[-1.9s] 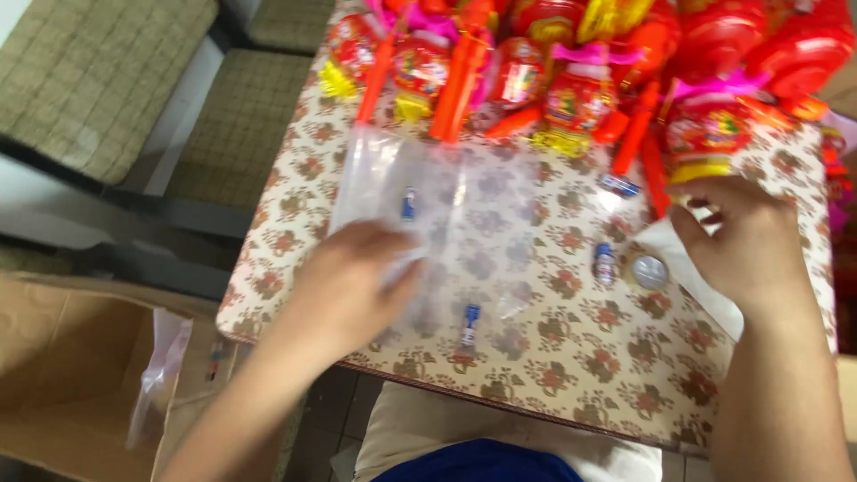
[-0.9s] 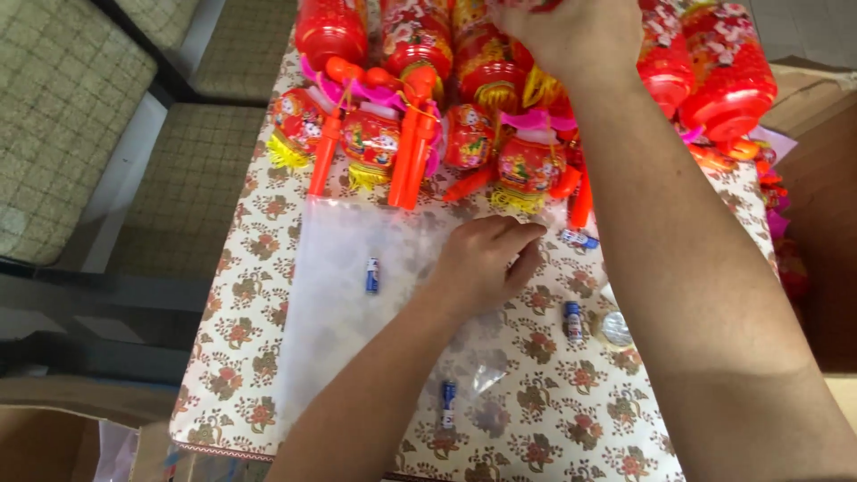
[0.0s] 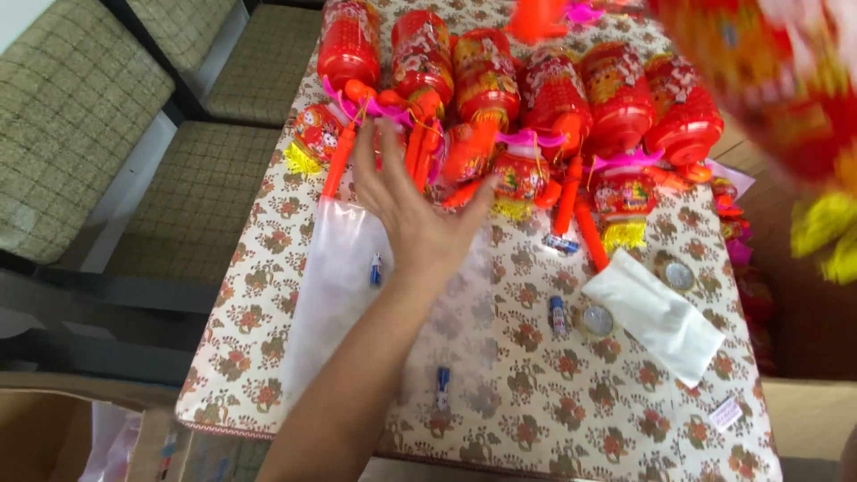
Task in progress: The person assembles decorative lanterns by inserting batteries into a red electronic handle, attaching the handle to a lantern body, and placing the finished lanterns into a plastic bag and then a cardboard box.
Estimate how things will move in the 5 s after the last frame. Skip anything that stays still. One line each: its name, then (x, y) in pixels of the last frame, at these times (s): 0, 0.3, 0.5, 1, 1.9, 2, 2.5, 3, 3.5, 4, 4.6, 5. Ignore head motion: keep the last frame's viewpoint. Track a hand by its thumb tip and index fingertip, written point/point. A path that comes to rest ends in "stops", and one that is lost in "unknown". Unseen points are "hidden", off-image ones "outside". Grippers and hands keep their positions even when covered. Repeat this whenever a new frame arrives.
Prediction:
large red lantern with heart cord: (658, 165) (719, 219) (670, 248) (657, 258) (403, 217) (380, 240) (451, 241) stops
red tubular lantern handle: hidden (497, 230) (502, 253) (501, 266) (504, 406) (537, 398) (548, 309) (570, 295) (566, 301) (573, 292) stops
left hand: (496, 178)/(410, 128) (503, 258)/(498, 216) (488, 275)/(514, 246) (504, 278)/(495, 278) (480, 403)/(485, 376) (512, 395)/(516, 374) (531, 312)/(529, 305) (559, 325)/(558, 308) (533, 297)/(521, 288) (522, 301)/(516, 283) stops

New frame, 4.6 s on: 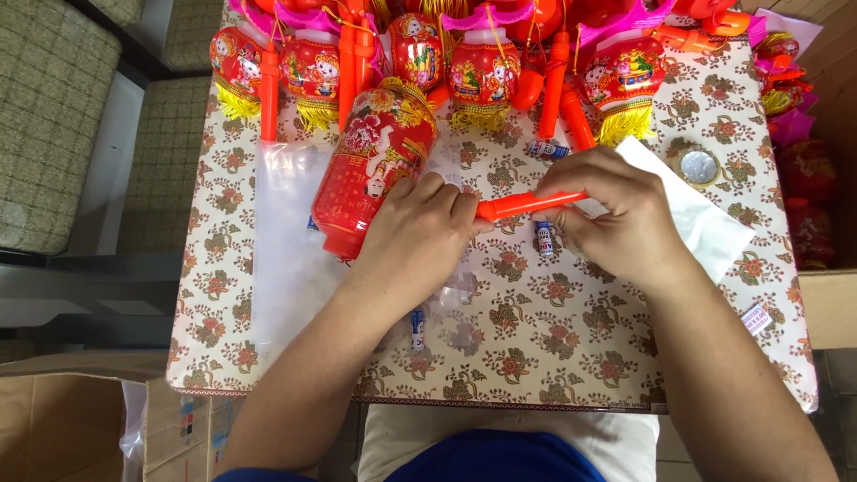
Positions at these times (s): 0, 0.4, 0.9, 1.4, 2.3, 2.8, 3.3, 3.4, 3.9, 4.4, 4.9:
red tubular lantern handle: (536, 202) (535, 205) (598, 154) (613, 147) (528, 194) (525, 196) (539, 198) (542, 206) (540, 200) (541, 186) (502, 169)
blue and white battery: (545, 240) (545, 240) (545, 240) (535, 220) (509, 171) (505, 172) (493, 166) (493, 167) (525, 195) hidden hidden
left hand: (485, 222)/(466, 205) (486, 223)/(467, 208) (490, 248)/(474, 220) (538, 249)/(559, 240) (510, 174)/(513, 137) (505, 173)/(511, 140) (488, 170)/(492, 131) (488, 171)/(491, 132) (526, 200)/(538, 169) (531, 192)/(548, 157) (504, 184)/(511, 153)
right hand: (534, 214)/(531, 189) (527, 217)/(526, 192) (584, 169)/(594, 136) (587, 164)/(599, 132) (525, 219)/(518, 188) (526, 222)/(515, 195) (529, 208)/(528, 185) (530, 208)/(529, 188) (530, 209)/(530, 190) (529, 212)/(528, 183) (556, 157)/(546, 137)

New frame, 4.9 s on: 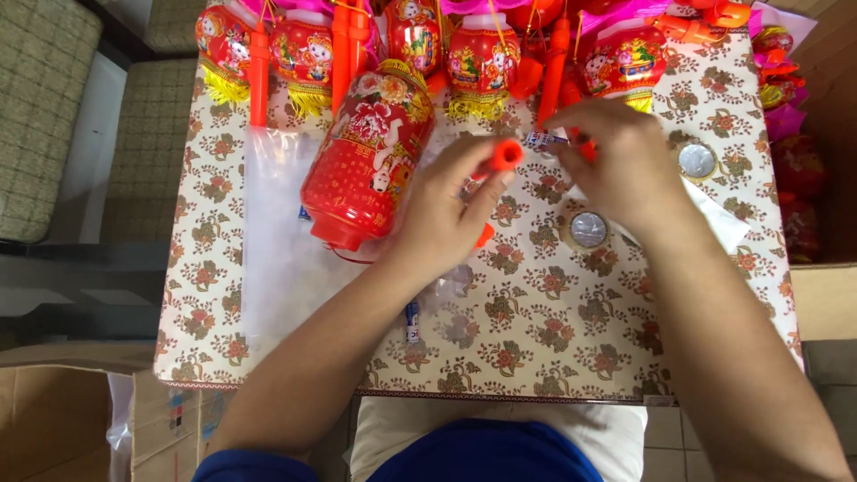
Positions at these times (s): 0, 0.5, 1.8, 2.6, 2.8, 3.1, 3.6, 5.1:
red tubular lantern handle: (502, 158) (508, 187) (504, 161) (518, 180) (535, 168) (556, 174) (546, 179) (563, 203)
blue and white battery: (544, 141) (552, 164) (510, 153) (518, 178) (527, 167) (532, 181) hidden hidden
left hand: (504, 173)/(512, 141) (500, 196)/(517, 177) (505, 186)/(509, 157) (524, 200)/(530, 162) (524, 205)/(513, 135) (498, 237)/(477, 230) (507, 205)/(512, 170) (505, 216)/(515, 190)
right hand: (556, 146)/(547, 125) (557, 170)/(552, 140) (551, 163)/(540, 131) (515, 203)/(509, 156) (538, 180)/(529, 167) (566, 185)/(550, 161) (557, 190)/(543, 165) (552, 230)/(557, 194)

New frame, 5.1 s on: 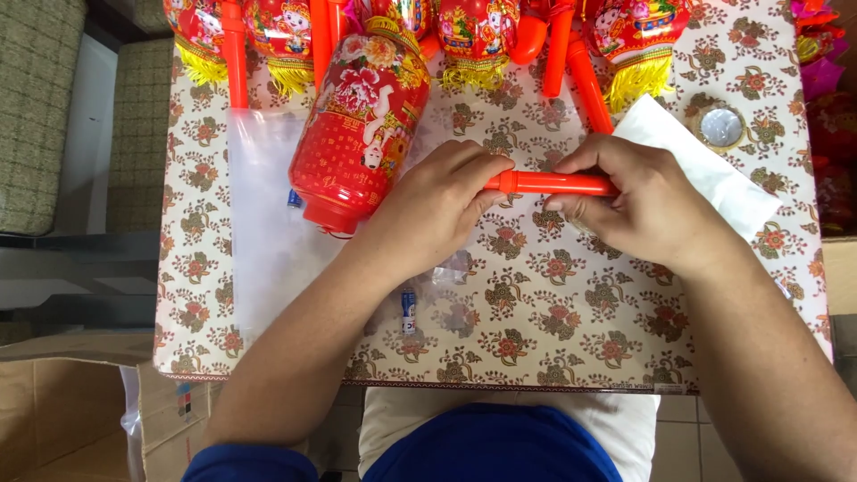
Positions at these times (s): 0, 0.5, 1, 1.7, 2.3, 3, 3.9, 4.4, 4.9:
large red lantern with heart cord: (359, 127) (359, 127) (359, 127) (359, 127) (359, 127) (359, 127) (375, 124) (369, 109) (358, 71)
red tubular lantern handle: (562, 183) (563, 186) (560, 187) (557, 186) (561, 192) (560, 192) (560, 198) (577, 179) (587, 160)
left hand: (499, 199)/(509, 171) (502, 199)/(510, 175) (496, 201)/(512, 178) (502, 198)/(513, 175) (505, 202)/(505, 184) (482, 204)/(498, 190) (414, 108)/(345, 18) (348, 131)/(300, 14) (312, 102)/(293, 26)
right hand: (551, 213)/(557, 174) (554, 213)/(559, 175) (558, 205)/(554, 172) (551, 204)/(548, 175) (550, 217)/(561, 176) (545, 221)/(546, 174) (556, 214)/(538, 192) (591, 194)/(567, 170) (595, 172)/(588, 171)

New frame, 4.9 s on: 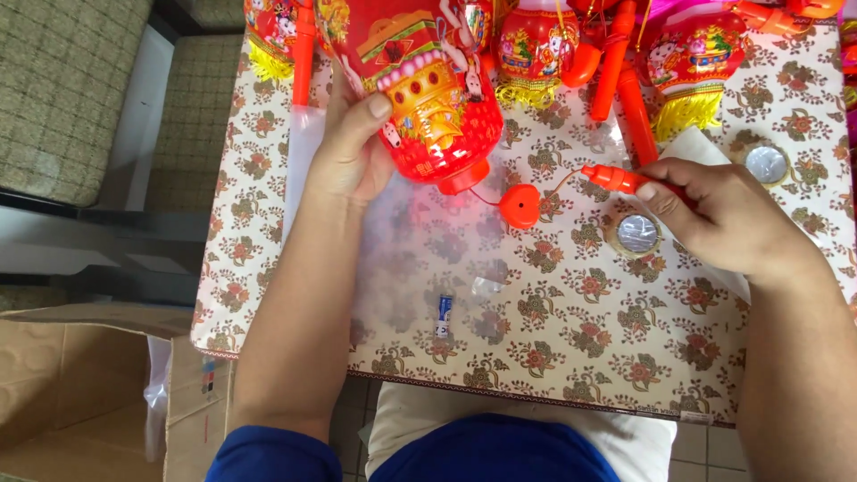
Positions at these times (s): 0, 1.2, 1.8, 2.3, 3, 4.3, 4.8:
large red lantern with heart cord: (422, 80) (388, 85) (389, 87) (388, 87) (401, 144) (415, 154) (415, 154)
red tubular lantern handle: (635, 183) (641, 197) (636, 198) (631, 197) (635, 200) (625, 211) (602, 206)
left hand: (389, 105)/(373, 35) (317, 85)/(354, 31) (321, 86)/(364, 31) (320, 84)/(358, 37) (412, 142)/(324, 116) (549, 221)/(581, 191) (540, 215)/(567, 181)
right hand: (642, 196)/(633, 194) (647, 200)/(630, 193) (642, 203)/(634, 205) (640, 204)/(627, 198) (631, 210)/(620, 205) (616, 221)/(606, 221) (604, 227)/(596, 190)

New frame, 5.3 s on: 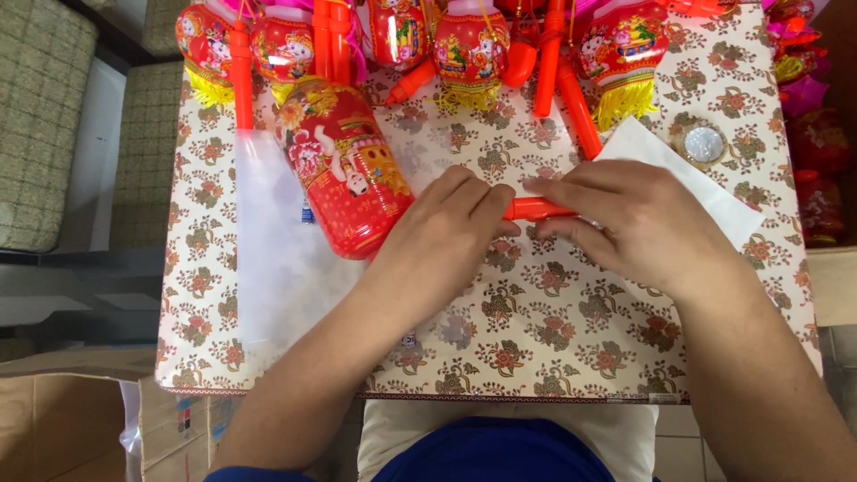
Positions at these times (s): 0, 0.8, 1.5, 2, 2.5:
right hand: (540, 228)/(533, 180) (542, 220)/(536, 189) (532, 221)/(527, 188) (529, 219)/(528, 177) (526, 218)/(520, 192)

